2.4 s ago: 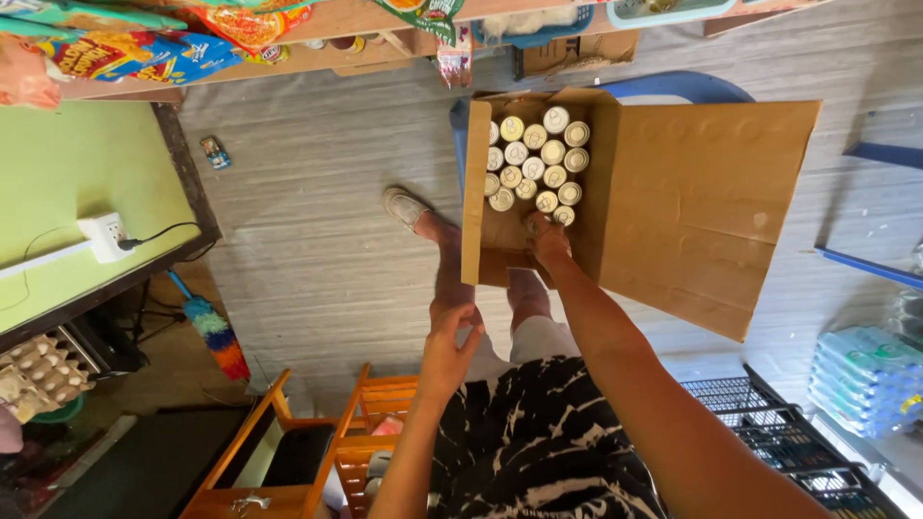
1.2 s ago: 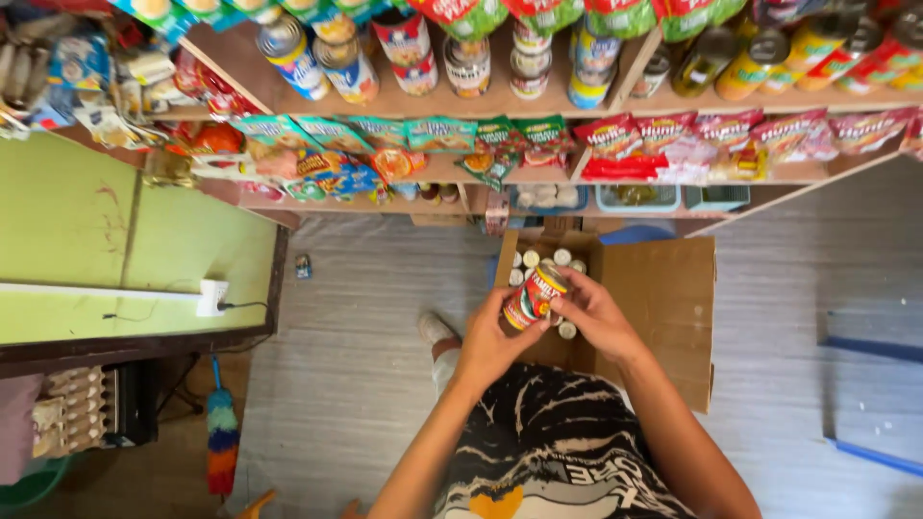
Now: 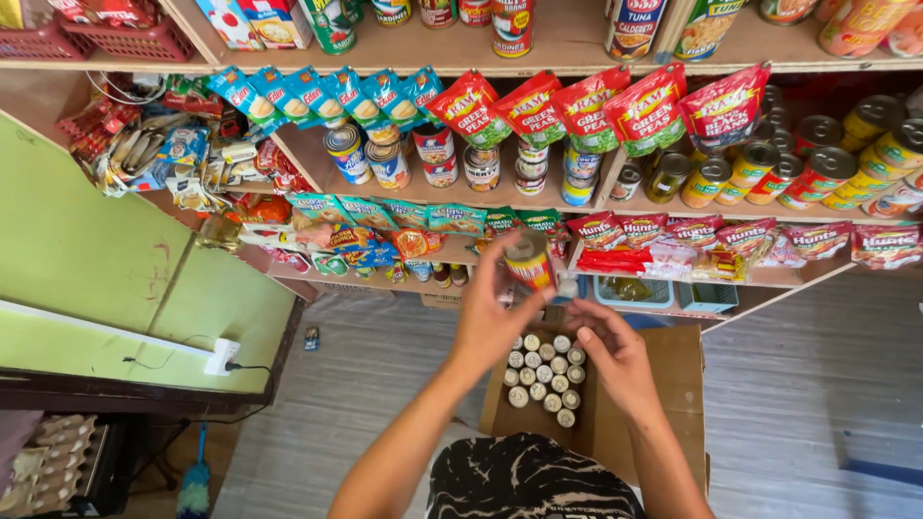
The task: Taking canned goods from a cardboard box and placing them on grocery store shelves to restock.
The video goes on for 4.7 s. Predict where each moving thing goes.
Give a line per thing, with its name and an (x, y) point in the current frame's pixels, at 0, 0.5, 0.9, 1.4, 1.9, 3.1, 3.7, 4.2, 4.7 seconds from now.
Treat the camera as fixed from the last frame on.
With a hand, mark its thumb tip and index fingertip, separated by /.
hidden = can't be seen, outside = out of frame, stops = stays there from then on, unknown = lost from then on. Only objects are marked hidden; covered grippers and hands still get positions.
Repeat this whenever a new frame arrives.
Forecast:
red and yellow sardine can: (529, 264) outside hidden hidden hidden hidden hidden hidden hidden
red and yellow sardine can: (565, 418) (565, 418) (565, 418) (565, 418) (565, 418) (565, 418) (563, 415) (546, 386) (537, 338)
left hand: (550, 292)/(515, 233) outside unknown
right hand: (580, 331)/(577, 302) (579, 350)/(573, 327) (594, 360)/(587, 340) (599, 358)/(594, 338) (588, 349)/(584, 335) (541, 412)/(572, 409) (552, 406)/(576, 403) (571, 373)/(561, 374) (550, 333)/(545, 317)

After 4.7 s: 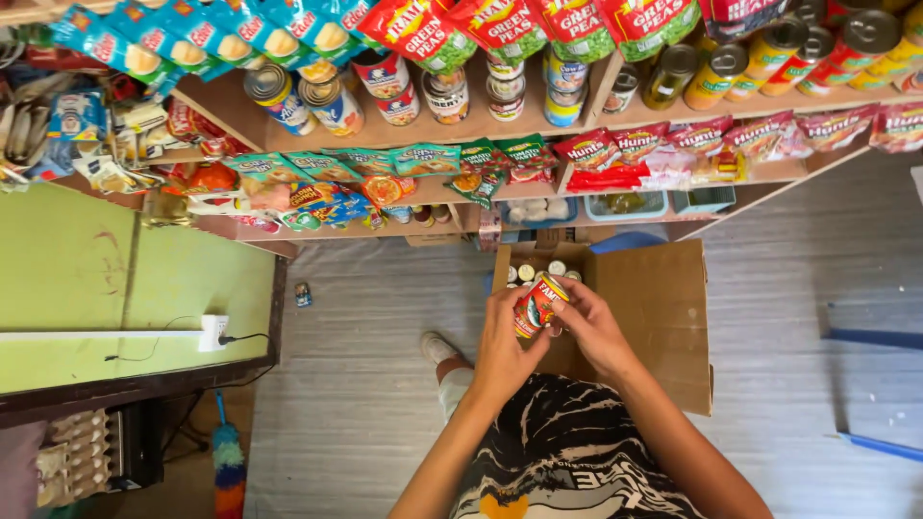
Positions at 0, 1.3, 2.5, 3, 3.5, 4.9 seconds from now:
left hand: (542, 328)/(523, 286) (559, 344)/(527, 285) unknown
right hand: (553, 303)/(545, 283) (548, 328)/(553, 292) (578, 323)/(576, 295) (577, 330)/(573, 300) (576, 323)/(572, 297) (563, 332)/(573, 319)

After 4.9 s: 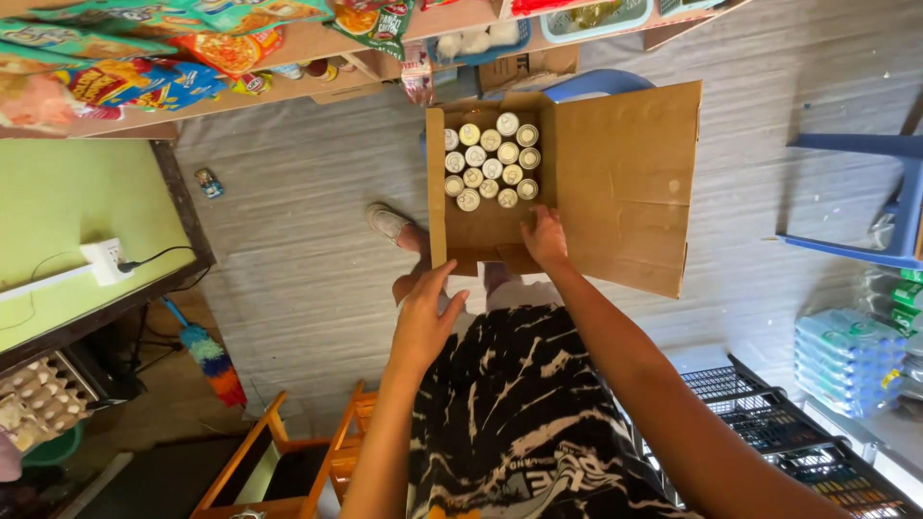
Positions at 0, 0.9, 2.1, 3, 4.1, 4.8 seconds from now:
orange-labelled can: (528, 189) (531, 188) (472, 307) (487, 326) hidden hidden
left hand: (467, 294)/(453, 261) (455, 296)/(441, 272) (411, 362)/(425, 321) (508, 410)/(465, 343) (474, 356)/(441, 302) (441, 322)/(409, 277)
right hand: (522, 223)/(534, 204) (522, 197)/(539, 178) (501, 301)/(460, 316) (488, 429)/(510, 339) unknown

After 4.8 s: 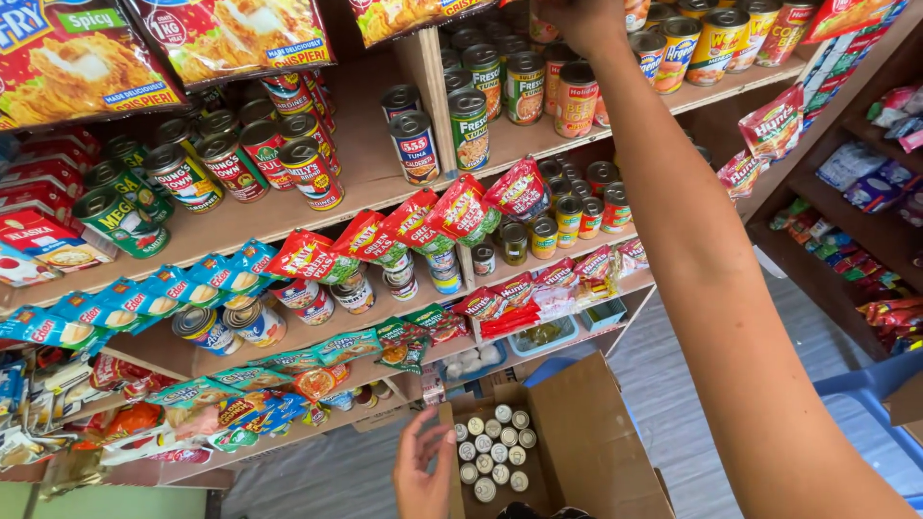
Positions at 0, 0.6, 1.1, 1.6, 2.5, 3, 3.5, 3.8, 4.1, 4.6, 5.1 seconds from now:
red and yellow sardine can: (518, 482) (518, 482) (518, 482) (518, 482) (515, 474) (520, 476) (482, 467) (475, 457) (472, 462) (466, 416) (312, 245)
left hand: (452, 436)/(431, 411) (456, 436)/(436, 411) (468, 433)/(443, 405) (478, 487)/(459, 457) (465, 501)/(451, 479) (461, 489)/(448, 467) (477, 471)/(452, 441) (434, 480)/(429, 457) (436, 476)/(424, 441) (457, 458)/(422, 411) (317, 288)/(247, 250)
right hand: (536, 6)/outside (542, 15)/(554, 4) (537, 298)/(544, 258) (512, 490)/(504, 458) (497, 471)/(500, 444) (508, 451)/(508, 433) (469, 446)/(462, 424) (461, 452)/(451, 446) (457, 463)/(446, 437) (473, 456)/(465, 412) (488, 452)/(477, 408)

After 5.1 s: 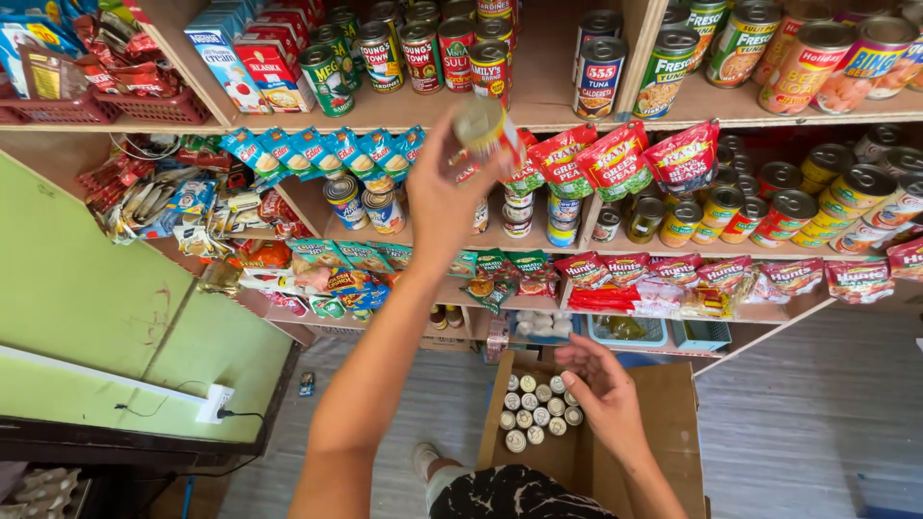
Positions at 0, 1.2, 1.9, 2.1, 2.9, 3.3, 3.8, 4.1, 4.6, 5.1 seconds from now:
red and yellow sardine can: (487, 138) (488, 3) (493, 6) (494, 11) hidden hidden hidden hidden hidden hidden
red Sulit can: (508, 420) (508, 420) (508, 420) (508, 420) (508, 420) (508, 420) (508, 420) (502, 424) (516, 422) (546, 427)
left hand: (504, 159)/(464, 105) outside outside outside (520, 229)/(499, 193) (505, 402)/(498, 385) (491, 424)/(486, 409) (483, 431)/(478, 418) (480, 423)/(475, 412) (530, 397)/(517, 359)
right hand: (565, 377)/(571, 338) (563, 396)/(562, 365) (564, 399)/(563, 368) (560, 401)/(559, 370) (547, 395)/(548, 373) (554, 409)/(558, 400) (511, 420)/(518, 406) (494, 404)/(512, 387) (514, 396)/(529, 385) (563, 384)/(557, 371)

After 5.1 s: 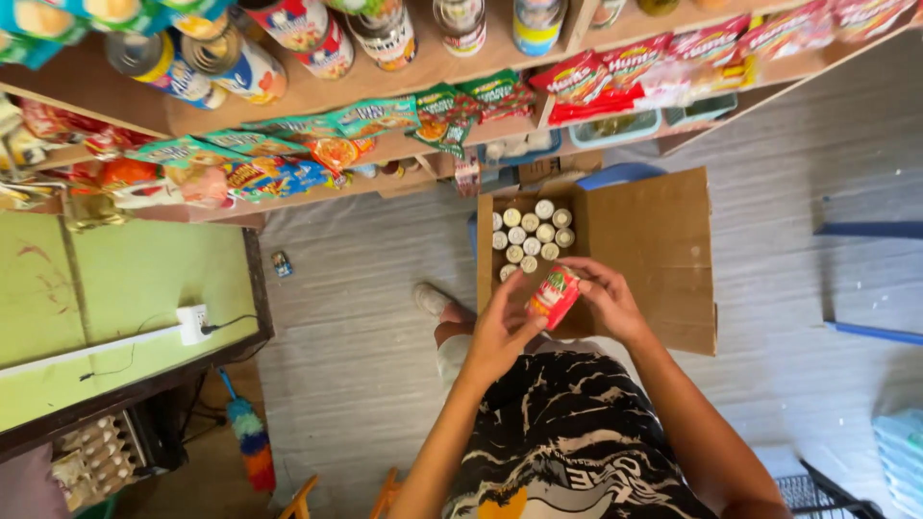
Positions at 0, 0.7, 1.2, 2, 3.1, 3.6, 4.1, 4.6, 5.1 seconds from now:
red Sulit can: (554, 296) (538, 267) (509, 239) (496, 241) outside outside hidden hidden hidden
left hand: (544, 322)/(516, 272) (552, 338)/(513, 287) (513, 313)/(482, 259) (478, 304)/(467, 263) outside outside unknown
right hand: (577, 283)/(564, 263) (555, 290)/(534, 260) (550, 297)/(536, 244) (511, 327)/(517, 275) (531, 327)/(539, 270) (531, 325)/(534, 271) (527, 301)/(522, 271) (549, 285)/(552, 275) (526, 258)/(561, 247)

